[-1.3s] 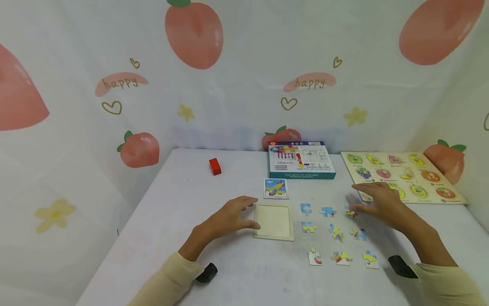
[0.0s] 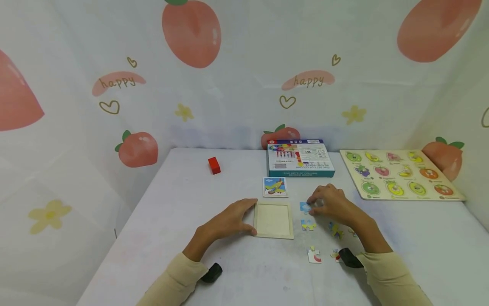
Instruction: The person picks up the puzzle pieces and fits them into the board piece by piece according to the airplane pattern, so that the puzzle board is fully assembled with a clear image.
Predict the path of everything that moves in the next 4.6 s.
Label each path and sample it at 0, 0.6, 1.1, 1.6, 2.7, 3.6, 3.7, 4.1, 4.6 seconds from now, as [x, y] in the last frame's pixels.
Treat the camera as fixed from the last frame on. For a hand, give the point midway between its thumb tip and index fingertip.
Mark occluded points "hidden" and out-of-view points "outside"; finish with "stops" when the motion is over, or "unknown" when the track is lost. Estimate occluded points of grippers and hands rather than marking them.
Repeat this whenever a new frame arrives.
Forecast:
blue sky corner puzzle piece with cloud: [305, 207] [305, 206] [295, 207] [276, 208] [262, 208] stops
right hand: [306, 211] [305, 211] [297, 209] [278, 210] [263, 210] [265, 208] [268, 209] [286, 212] [306, 209]

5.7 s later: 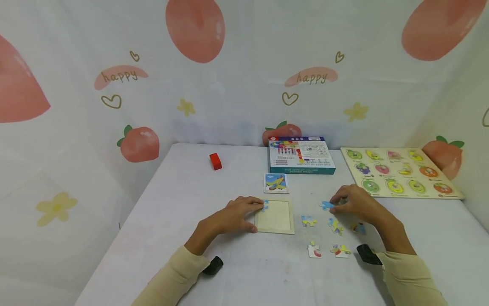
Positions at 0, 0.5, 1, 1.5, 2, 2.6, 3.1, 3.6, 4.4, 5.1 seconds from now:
blue sky edge puzzle piece: [328, 206] [324, 203] [304, 202] [283, 203] [273, 204] stops
right hand: [329, 209] [326, 208] [306, 205] [285, 206] [276, 208] [274, 208] [273, 207] [273, 207] [303, 207] [344, 204]

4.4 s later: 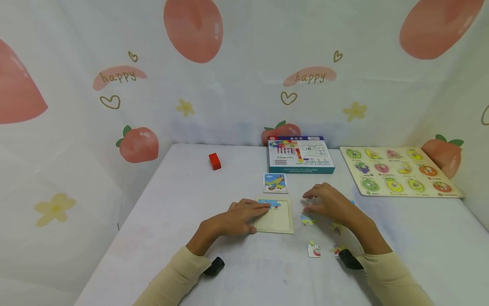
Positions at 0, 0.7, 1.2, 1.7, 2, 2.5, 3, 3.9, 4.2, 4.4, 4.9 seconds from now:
blue corner puzzle piece with red and yellow tail: [350, 205] [350, 205] [350, 204] [351, 205] [351, 205] [347, 202] [325, 201] [290, 203] [284, 204] stops
right hand: [302, 206] [344, 204] [351, 207] [353, 208] [353, 208] [348, 206] [325, 204] [289, 205] [286, 207] [283, 207] [281, 207]

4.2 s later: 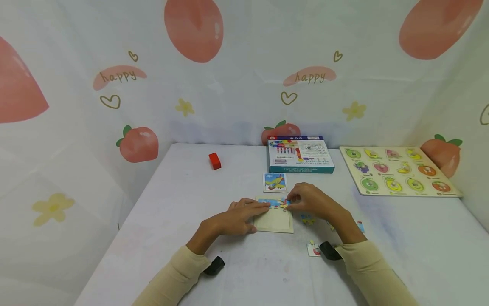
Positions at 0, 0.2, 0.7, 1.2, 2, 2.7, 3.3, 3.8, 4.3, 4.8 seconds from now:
left hand: [262, 220] [262, 220] [262, 220] [262, 220] [273, 220] [274, 220] [271, 220] [260, 218] stops
right hand: [286, 206] [283, 207] [281, 207] [280, 207] [281, 206] [296, 214] [309, 228] [309, 226] [308, 227] [305, 225]

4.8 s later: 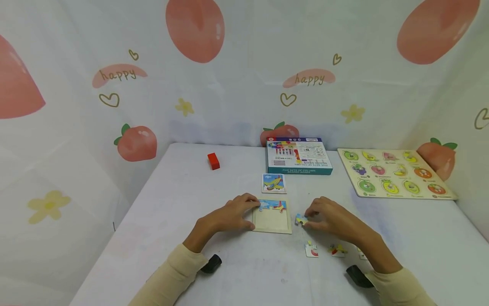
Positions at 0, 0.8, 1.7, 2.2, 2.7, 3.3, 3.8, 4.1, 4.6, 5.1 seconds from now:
blue and yellow edge puzzle piece: [302, 220] [271, 217] [261, 215] stops
right hand: [304, 225] [272, 219] [261, 218] [262, 218] [262, 217] [262, 216] [263, 216] [265, 214] [290, 212] [318, 221]

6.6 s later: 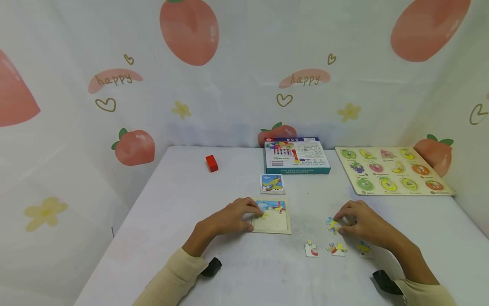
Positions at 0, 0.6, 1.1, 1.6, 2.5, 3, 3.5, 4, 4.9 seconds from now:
yellow airplane body puzzle piece: [333, 224] [333, 223] [321, 219] [298, 215] [274, 214] [270, 215] stops
right hand: [334, 229] [334, 228] [323, 225] [300, 220] [277, 218] [272, 218] stops

